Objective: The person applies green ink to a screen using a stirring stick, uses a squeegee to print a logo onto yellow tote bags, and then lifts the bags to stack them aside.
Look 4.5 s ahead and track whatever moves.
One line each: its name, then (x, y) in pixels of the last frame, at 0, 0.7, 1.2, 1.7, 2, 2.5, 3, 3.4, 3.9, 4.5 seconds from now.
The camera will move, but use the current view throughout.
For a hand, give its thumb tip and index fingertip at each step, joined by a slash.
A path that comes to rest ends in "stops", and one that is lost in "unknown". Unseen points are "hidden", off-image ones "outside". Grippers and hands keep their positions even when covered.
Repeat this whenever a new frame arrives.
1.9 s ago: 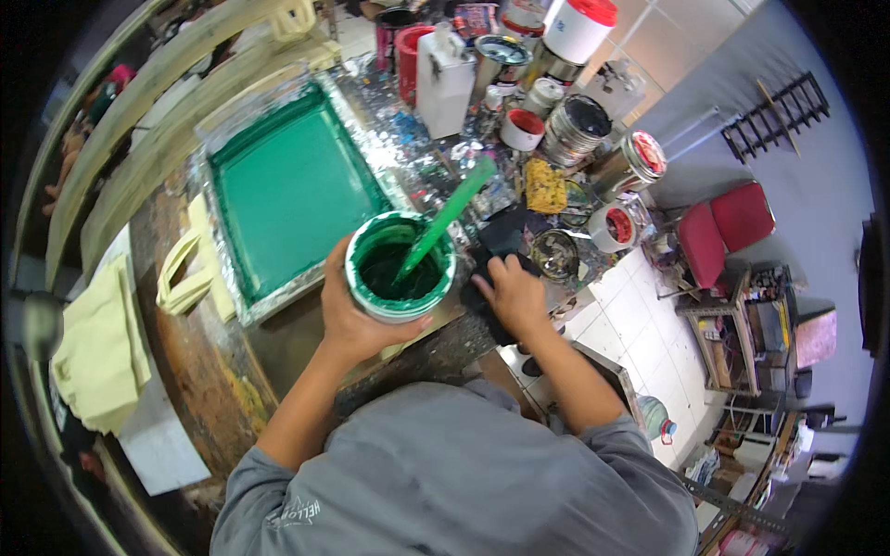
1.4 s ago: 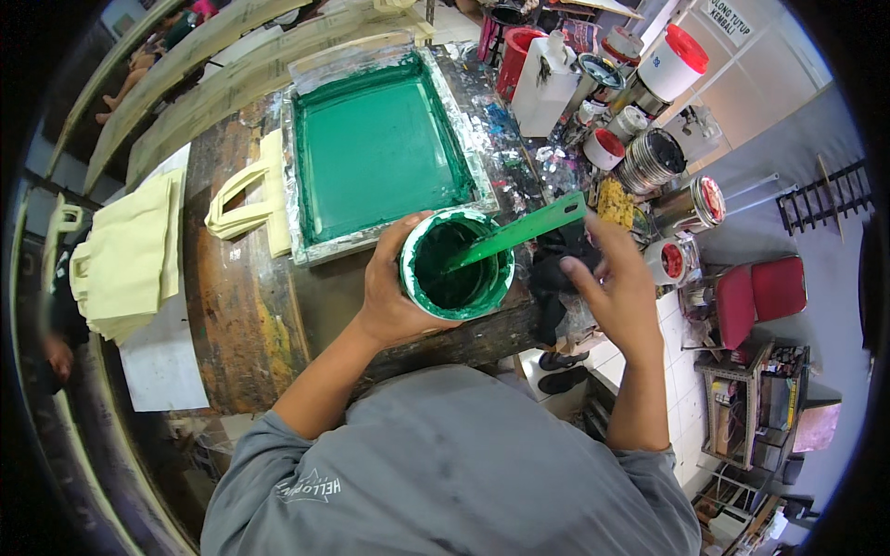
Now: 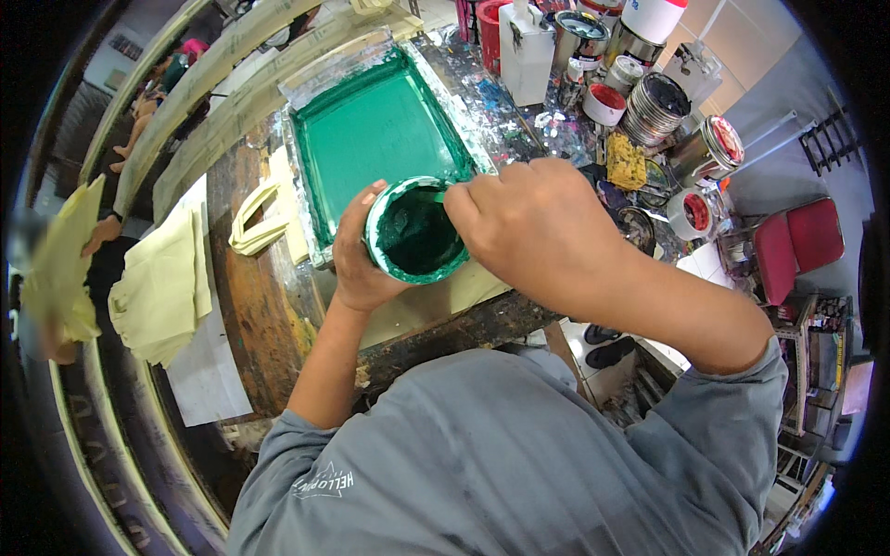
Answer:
white jar of green ink: (417, 231) (389, 219) (379, 221) (363, 207) (369, 194) (369, 179) (373, 188) (391, 187) (384, 190) (379, 187)
green stirring stick: (437, 199) (428, 223) (426, 204) (395, 192) (403, 173) (414, 189) (390, 208) (397, 208) (405, 166) (402, 164)
left hand: (439, 256)/(374, 197) (429, 268)/(343, 188) (409, 266)/(332, 190) (387, 227)/(309, 171) (384, 215)/(323, 164) (376, 200)/(332, 154) (387, 213)/(335, 157) (397, 218)/(357, 148) (396, 220)/(352, 154) (389, 215)/(343, 154)
right hand: (480, 227)/(489, 221) (470, 256)/(469, 250) (445, 243)/(446, 232) (447, 246)/(428, 220) (454, 215)/(425, 185) (443, 194)/(443, 183) (430, 215)/(417, 204) (437, 217)/(425, 211) (436, 199)/(435, 190) (439, 185)/(438, 181)

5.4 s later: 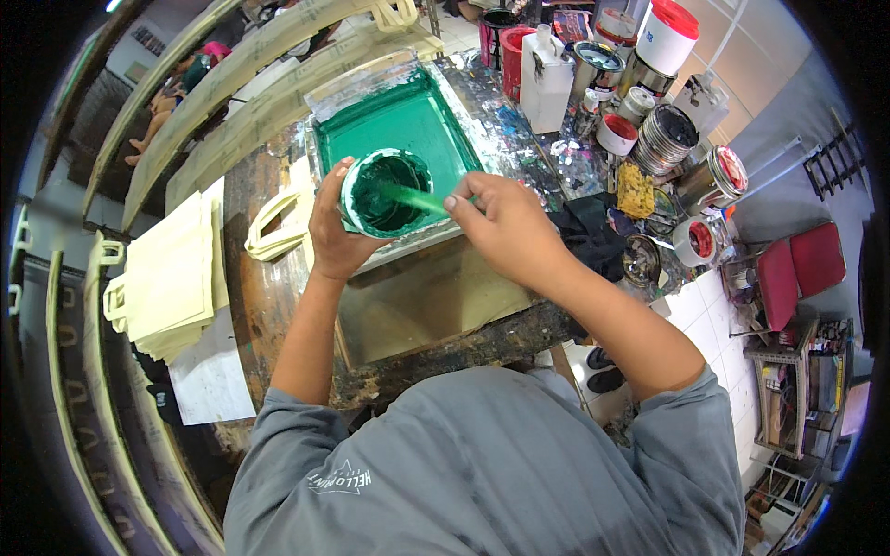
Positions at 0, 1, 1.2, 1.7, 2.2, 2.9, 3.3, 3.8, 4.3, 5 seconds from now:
white jar of green ink: (387, 195) (354, 211) (348, 210) (370, 205) (368, 200) (363, 204) (354, 202) (368, 195) (394, 202) (417, 219)
green stirring stick: (424, 202) (385, 196) (372, 219) (411, 192) (440, 193) (427, 256) (407, 258) (392, 189) (377, 149) (420, 193)
left hand: (401, 224)/(346, 167) (388, 233)/(308, 177) (381, 230)/(303, 178) (371, 217)/(330, 177) (360, 208)/(353, 184) (355, 207)/(344, 201) (357, 207)/(323, 200) (384, 226)/(322, 171) (423, 261)/(349, 170) (443, 277)/(388, 189)
right hand: (451, 206)/(463, 208) (414, 236)/(416, 226) (414, 255)/(411, 246) (479, 211)/(457, 196) (504, 235)/(458, 193) (456, 277)/(449, 257) (432, 269)/(419, 264) (428, 205)/(416, 182) (357, 158)/(389, 133) (417, 208)/(428, 201)

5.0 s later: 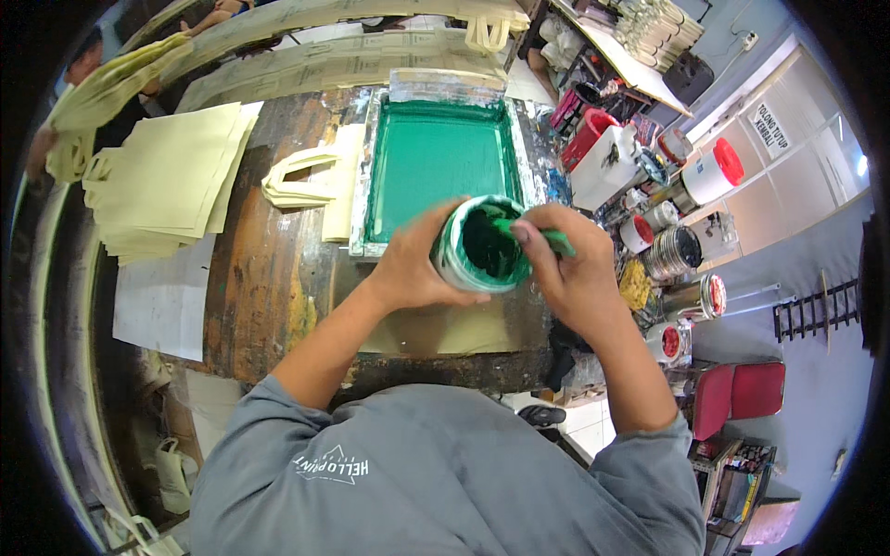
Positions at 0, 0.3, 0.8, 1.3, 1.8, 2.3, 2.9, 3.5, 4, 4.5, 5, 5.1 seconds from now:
white jar of green ink: (481, 246) (483, 254) (476, 254) (470, 252) (465, 257) (442, 232) (447, 233) (441, 213) (421, 216) (418, 219) (431, 226) (432, 222)
green stirring stick: (531, 234) (530, 248) (525, 254) (519, 256) (516, 254) (485, 246) (496, 225) (469, 245) (451, 230) (482, 208) (482, 256) (490, 239)
left hand: (479, 305)/(469, 207) (474, 303)/(467, 212) (468, 302)/(460, 210) (461, 303)/(455, 209) (456, 298)/(455, 210) (433, 272)/(439, 191) (436, 270)/(449, 188) (424, 241)/(443, 177) (411, 249)/(413, 169) (414, 250)/(409, 170) (418, 254)/(430, 180) (416, 251)/(430, 175)
right hand: (524, 245)/(533, 244) (530, 244)/(532, 240) (535, 259)/(531, 254) (532, 271)/(528, 260) (523, 274)/(519, 254) (521, 293)/(505, 258) (523, 279)/(513, 245) (488, 251)/(474, 250) (486, 249)/(488, 245) (506, 244)/(508, 239) (509, 276)/(504, 265) (521, 268)/(514, 253)

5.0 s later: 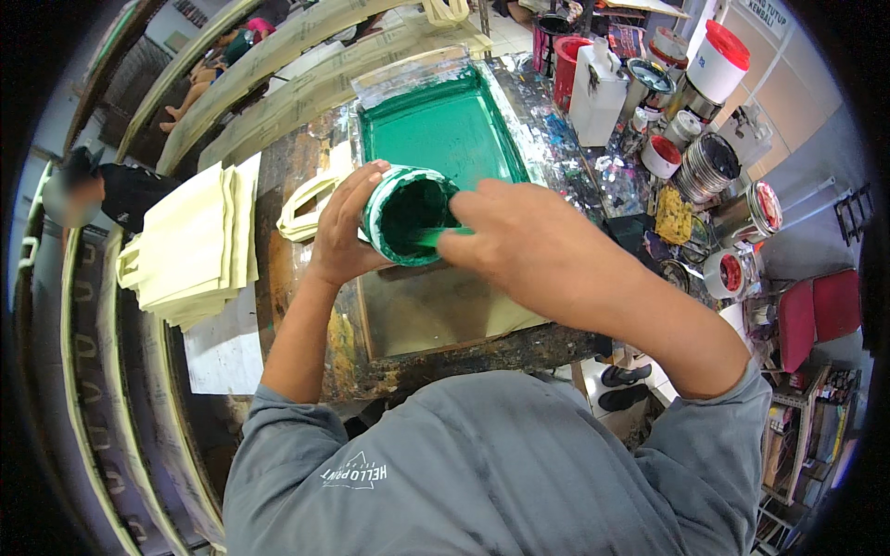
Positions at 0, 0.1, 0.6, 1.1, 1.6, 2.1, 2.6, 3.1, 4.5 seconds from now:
white jar of green ink: (410, 215) (410, 211) (418, 193) (405, 154) (345, 126) (362, 115) (380, 107) (400, 110) (381, 98)
green stirring stick: (438, 236) (445, 215) (456, 197) (448, 177) (430, 112) (443, 114) (469, 102) (439, 97) (458, 112)
left hand: (414, 245)/(384, 174) (411, 243)/(383, 169) (403, 226)/(406, 153) (393, 184)/(402, 125) (345, 155)/(333, 104) (355, 141)/(358, 90) (363, 129)/(382, 79) (378, 127)/(412, 78) (362, 121)/(384, 69)
right hand: (476, 248)/(468, 238) (491, 235)/(478, 221) (489, 210)/(480, 197) (462, 173)/(459, 180) (461, 123)/(461, 123) (480, 133)/(472, 125) (499, 116)/(501, 118) (466, 112)/(452, 104) (490, 132)/(485, 125)

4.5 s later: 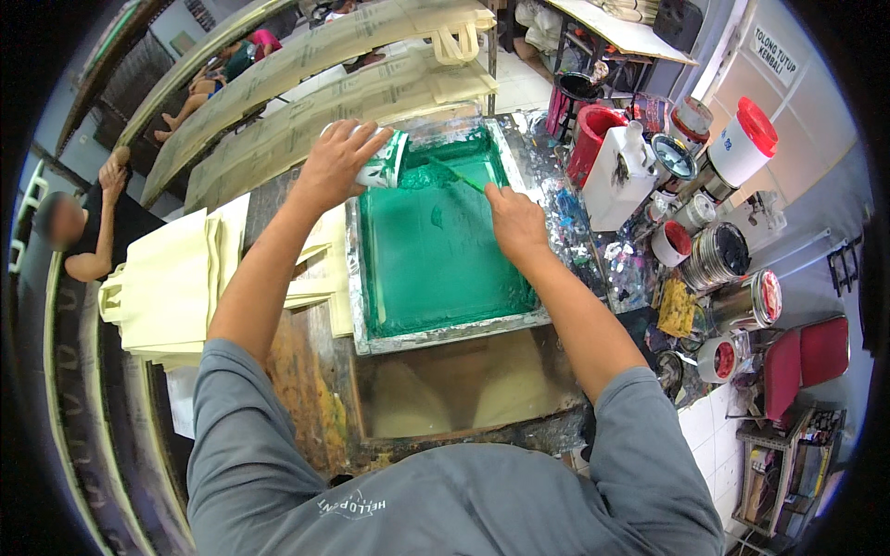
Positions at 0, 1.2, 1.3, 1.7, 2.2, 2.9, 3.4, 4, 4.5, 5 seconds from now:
white jar of green ink: (382, 160) (409, 172) (416, 179) (402, 189) (408, 203) (340, 166) (365, 173) (398, 185) (392, 187) (401, 191)
green stirring stick: (464, 179) (453, 179) (444, 168) (437, 202) (434, 238) (436, 169) (476, 180) (495, 182) (500, 182) (502, 189)
left hand: (359, 182)/(388, 127) (392, 200)/(408, 140) (397, 206)/(413, 144) (396, 212)/(386, 158) (400, 230)/(396, 178) (335, 193)/(324, 142) (362, 205)/(354, 146) (395, 221)/(385, 157) (389, 224)/(376, 159) (398, 225)/(386, 161)
right hand: (497, 205)/(492, 196) (483, 196)/(483, 187) (473, 189)/(465, 173) (463, 235)/(457, 218) (445, 238)/(449, 248) (468, 199)/(470, 194) (503, 205)/(500, 199) (512, 214)/(514, 208) stops

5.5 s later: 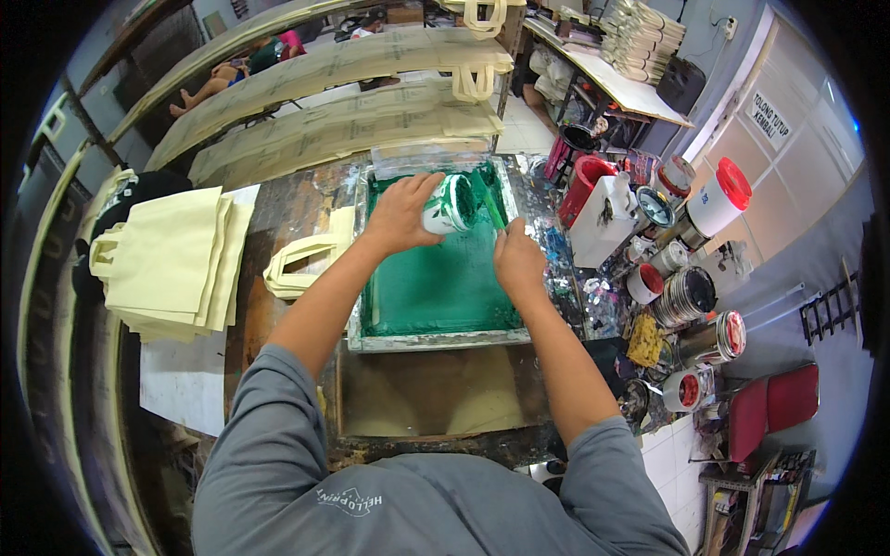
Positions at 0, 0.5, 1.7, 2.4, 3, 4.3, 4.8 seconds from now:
white jar of green ink: (448, 204) (465, 204) (391, 195) (363, 206) (347, 214) (360, 223) (359, 224)
green stirring stick: (492, 206) (500, 210) (488, 213) (477, 216) (430, 222) (473, 218) (462, 214)
left hand: (437, 237)/(441, 177) (453, 235)/(458, 174) (392, 227)/(374, 168) (372, 242)/(341, 181) (357, 250)/(324, 187) (368, 259)/(340, 196) (365, 263)/(337, 199)
right hand: (500, 232)/(512, 232) (504, 228)/(514, 230) (496, 227)/(506, 228) (483, 249)/(487, 236) (447, 251)/(443, 243) (502, 227)/(499, 226) (483, 227)/(477, 225)

